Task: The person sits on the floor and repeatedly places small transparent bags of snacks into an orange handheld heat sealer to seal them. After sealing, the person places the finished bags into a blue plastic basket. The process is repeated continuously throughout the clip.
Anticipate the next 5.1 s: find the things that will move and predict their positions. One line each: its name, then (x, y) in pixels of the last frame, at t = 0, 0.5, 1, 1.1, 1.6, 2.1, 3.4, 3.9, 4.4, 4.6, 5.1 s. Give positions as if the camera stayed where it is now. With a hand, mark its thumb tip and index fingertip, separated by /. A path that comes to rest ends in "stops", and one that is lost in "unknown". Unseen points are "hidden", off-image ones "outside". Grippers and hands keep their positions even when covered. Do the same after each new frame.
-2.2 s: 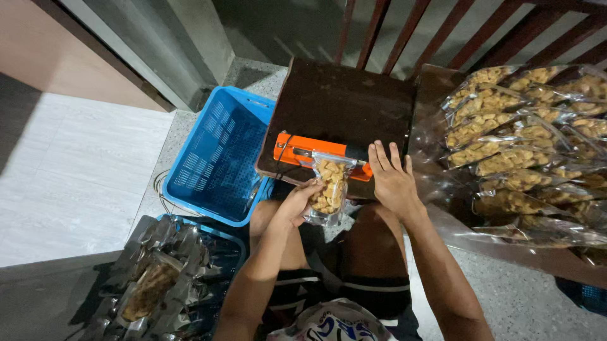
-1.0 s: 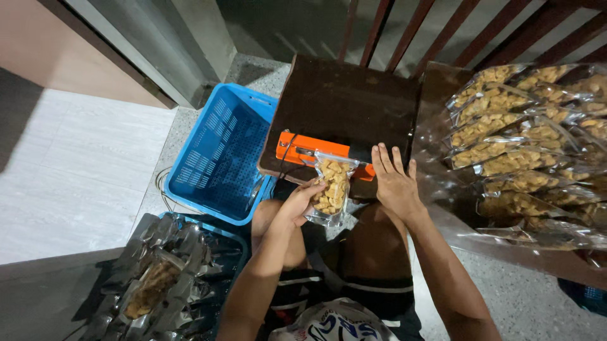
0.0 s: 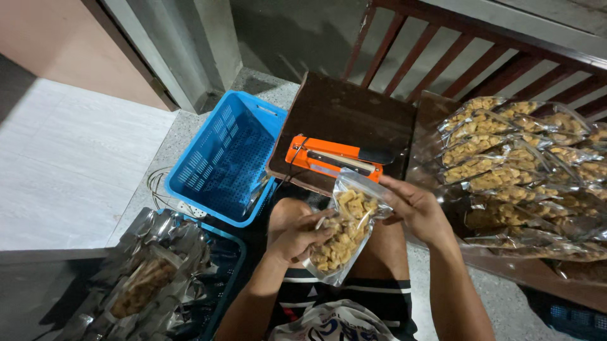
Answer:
clear bag of snacks: (345, 227) (259, 164) (259, 154) (266, 158) (264, 163) hidden hidden hidden hidden hidden hidden
clear bag of snacks: hidden hidden hidden hidden hidden (476, 174) (338, 192) (337, 192) (339, 193) (340, 194) (341, 220)
left hand: (329, 232)/(340, 213) (257, 159)/(252, 139) (257, 138)/(257, 148) (260, 142)/(261, 153) (272, 157)/(271, 150) (314, 163)/(313, 155) (334, 190)/(339, 188) (332, 190)/(338, 187) (333, 190)/(338, 189) (334, 191)/(339, 190) (327, 228)/(338, 218)
right hand: (389, 194)/(382, 181) (266, 146)/(259, 141) (308, 142)/(301, 134) (328, 143)/(321, 133) (370, 153)/(364, 140) (504, 170)/(496, 176) (387, 183)/(384, 157) (385, 184)/(383, 158) (384, 184)/(384, 159) (383, 185)/(384, 160) (394, 172)/(389, 153)

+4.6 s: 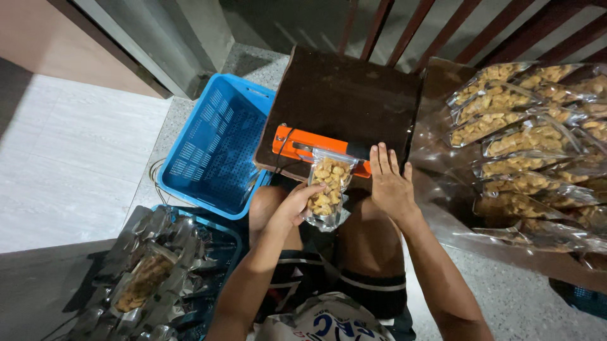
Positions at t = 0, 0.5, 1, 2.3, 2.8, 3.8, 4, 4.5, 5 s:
clear bag of snacks: (329, 188) (328, 218) (330, 205) (324, 181) (327, 180) (282, 214) (227, 185) (233, 122) (278, 136)
left hand: (323, 185)/(330, 182) (313, 227)/(327, 214) (322, 208)/(331, 204) (320, 180)/(324, 176) (322, 178)/(329, 175) (266, 236)/(271, 190) (224, 195)/(203, 154) (233, 118)/(233, 126) (278, 129)/(276, 132)
right hand: (376, 176)/(377, 148) (382, 166)/(378, 144) (391, 160)/(390, 129) (387, 173)/(379, 144) (383, 170)/(378, 142) (308, 181)/(303, 178) (243, 167)/(235, 161) (296, 133)/(291, 121) (389, 148)/(389, 141)

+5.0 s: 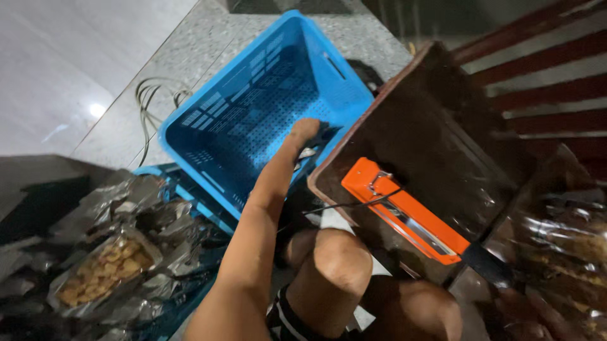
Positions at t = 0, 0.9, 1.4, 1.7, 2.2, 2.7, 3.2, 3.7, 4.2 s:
clear bag of snacks: outside outside outside outside outside (393, 272) (399, 266) stops
left hand: (326, 125)/(321, 125) (385, 257)/(393, 249) outside outside outside/(446, 318) (379, 278)/(389, 254) (387, 272)/(396, 250) stops
right hand: (515, 301)/(512, 283) outside outside outside outside (489, 301)/(502, 268) (477, 293)/(491, 262) (477, 293)/(486, 256) (480, 292)/(484, 254)

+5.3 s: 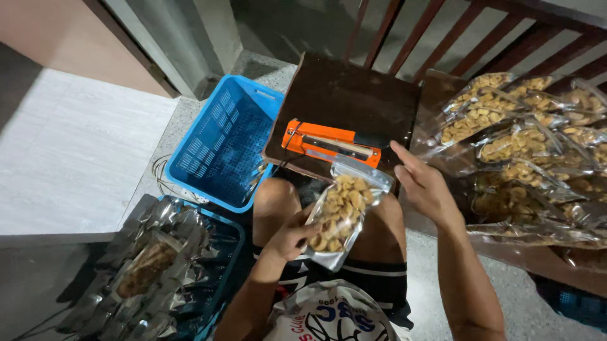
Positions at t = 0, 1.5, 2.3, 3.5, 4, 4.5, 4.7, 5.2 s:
clear bag of snacks: (341, 213) (244, 119) (270, 133) hidden hidden hidden hidden hidden
clear bag of snacks: (473, 124) hidden hidden (329, 198) (329, 187) stops
left hand: (317, 228)/(330, 204) (238, 120)/(240, 118) (282, 139)/(275, 122) (321, 208)/(326, 192) (319, 190)/(329, 186) stops
right hand: (402, 172)/(398, 149) (320, 134)/(316, 121) (416, 131)/(413, 124) (378, 159)/(373, 128) (383, 174)/(379, 146) (385, 178)/(378, 150) (387, 180)/(379, 148) (390, 180)/(379, 150)

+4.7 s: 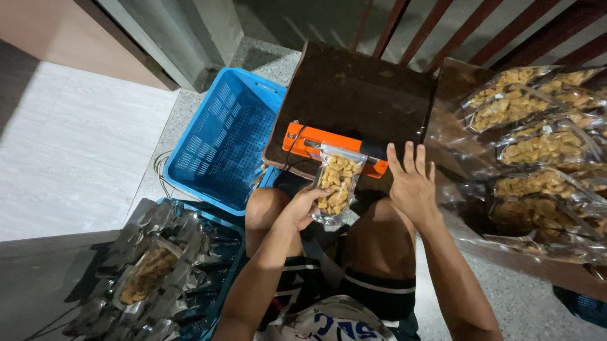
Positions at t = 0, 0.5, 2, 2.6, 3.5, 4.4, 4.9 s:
clear bag of snacks: (337, 184) (338, 185) (341, 195) (334, 225) (232, 178) (236, 178) hidden
left hand: (328, 192)/(336, 183) (327, 192)/(335, 184) (330, 202)/(341, 193) (317, 249)/(323, 210) (228, 165)/(228, 164) (241, 174)/(237, 174) (420, 173)/(417, 172)
right hand: (399, 180)/(391, 147) (402, 180)/(392, 148) (406, 177)/(395, 143) (373, 191)/(363, 182) (237, 171)/(225, 159) (239, 185)/(220, 171) (475, 180)/(471, 168)

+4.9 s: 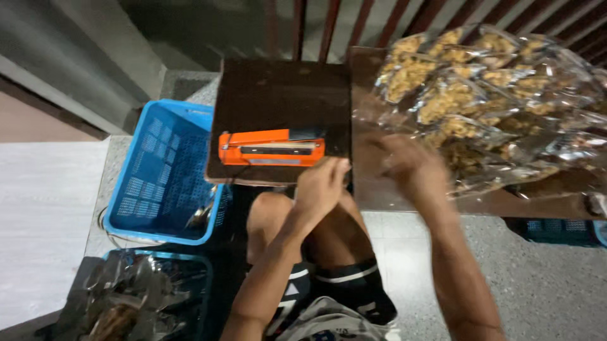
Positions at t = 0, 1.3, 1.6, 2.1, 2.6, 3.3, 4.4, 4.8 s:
clear bag of snacks: hidden (290, 187) (282, 183) (282, 184) (282, 184) (282, 183) (243, 206) (170, 184)
left hand: (346, 163)/(345, 163) (287, 198)/(273, 189) (277, 190)/(276, 179) (277, 190)/(273, 179) (277, 191)/(271, 178) (276, 191)/(270, 179) (229, 235)/(207, 187) (166, 181)/(165, 171)
right hand: (396, 158)/(390, 147) (335, 155)/(324, 125) (334, 155)/(324, 127) (335, 160)/(324, 133) (338, 161)/(323, 135) (337, 160)/(323, 134) (265, 181)/(260, 177) (168, 175)/(157, 166)

